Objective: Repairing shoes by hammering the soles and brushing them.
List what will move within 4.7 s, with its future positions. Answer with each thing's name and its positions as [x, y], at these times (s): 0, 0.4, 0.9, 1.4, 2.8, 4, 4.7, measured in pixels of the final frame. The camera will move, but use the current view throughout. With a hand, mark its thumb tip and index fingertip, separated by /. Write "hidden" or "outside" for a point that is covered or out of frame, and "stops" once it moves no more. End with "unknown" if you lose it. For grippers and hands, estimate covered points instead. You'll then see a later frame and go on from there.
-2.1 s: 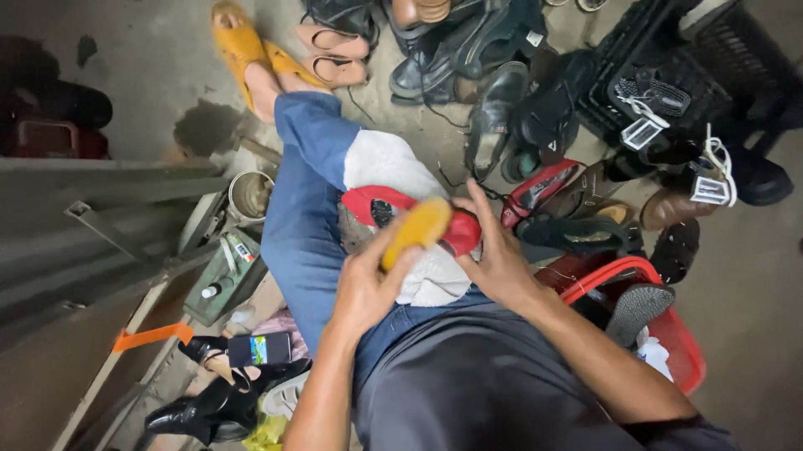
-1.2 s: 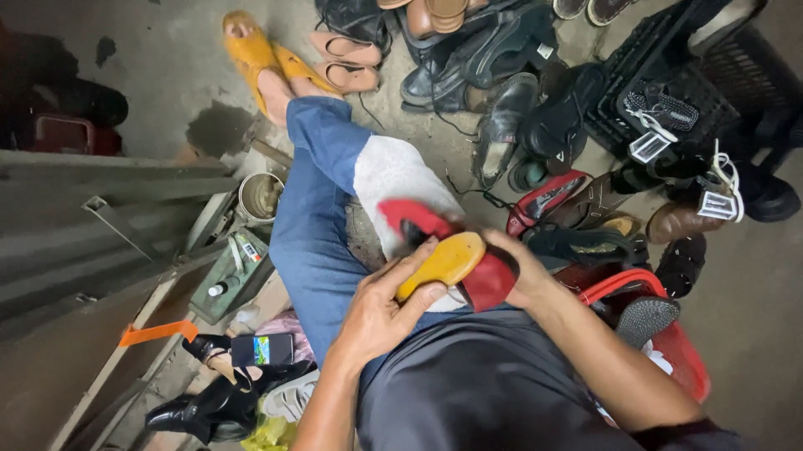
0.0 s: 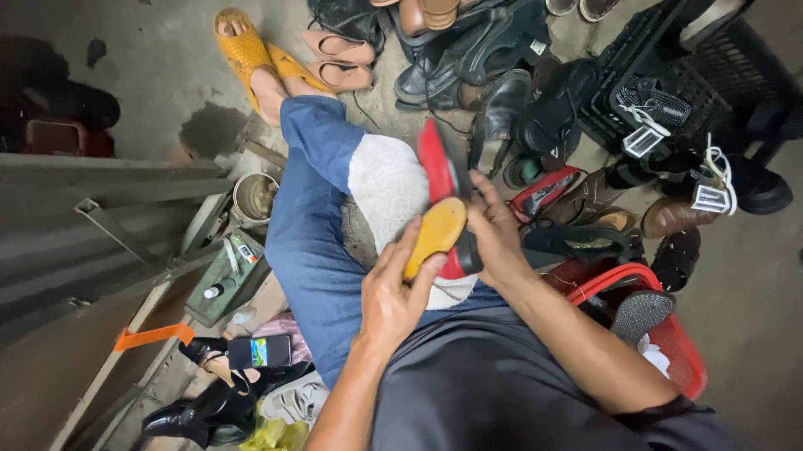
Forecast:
red shoe with black sole: [448, 194] [460, 189] [453, 196] [465, 185] [438, 233] [432, 251] [433, 247]
yellow wooden shoe brush: [435, 237] [452, 252] [432, 241] [446, 259] [411, 237] [380, 218] [393, 224]
left hand: [446, 257]/[422, 215] [454, 278]/[435, 234] [442, 264]/[419, 219] [452, 284]/[435, 234] [417, 257]/[398, 217] [390, 238]/[365, 202] [403, 247]/[382, 206]
right hand: [465, 196]/[469, 172] [472, 189]/[477, 174] [465, 198]/[471, 178] [475, 191]/[483, 171] [447, 218]/[447, 196] [438, 235]/[434, 216] [439, 233]/[433, 216]

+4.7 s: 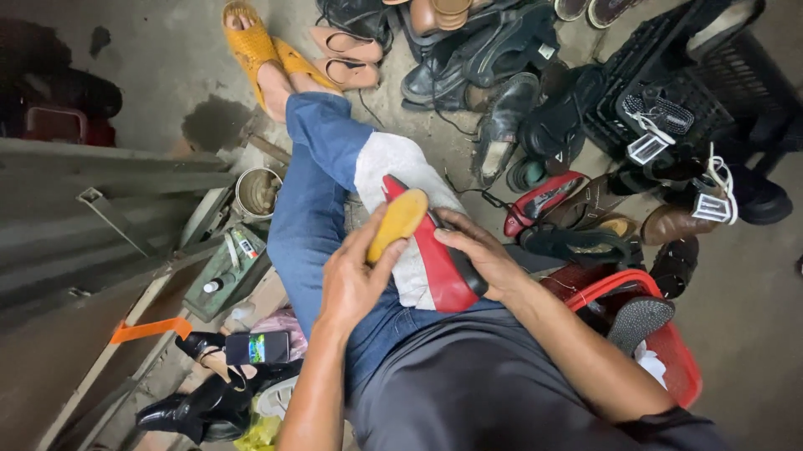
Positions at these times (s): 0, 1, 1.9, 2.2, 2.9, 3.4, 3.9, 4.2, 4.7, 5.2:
yellow wooden shoe brush: [398, 223] [399, 219] [404, 225] [402, 224] [411, 237] [406, 224] [378, 202] [421, 232] [422, 237] [404, 221]
left hand: [407, 246]/[388, 205] [406, 240]/[386, 201] [413, 246]/[394, 204] [408, 244]/[389, 203] [417, 258]/[402, 216] [414, 245]/[396, 209] [386, 224]/[362, 187] [431, 256]/[415, 214] [429, 263]/[411, 219] [418, 241]/[390, 208]

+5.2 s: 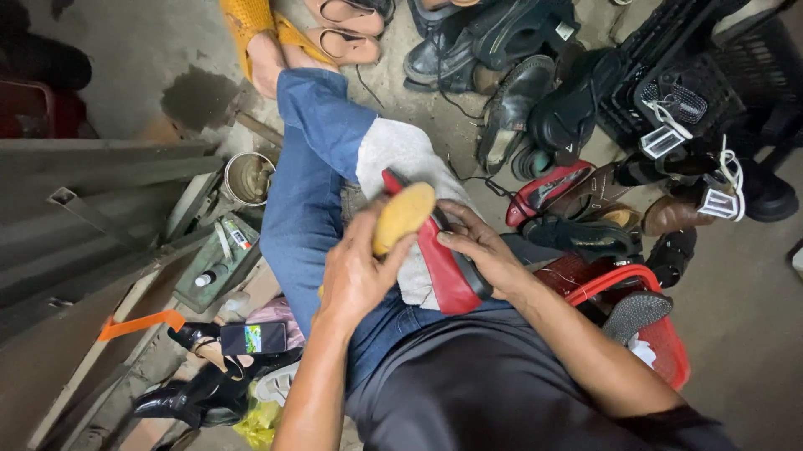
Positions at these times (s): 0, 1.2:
left hand: [417, 238]/[388, 202] [401, 226]/[368, 193]

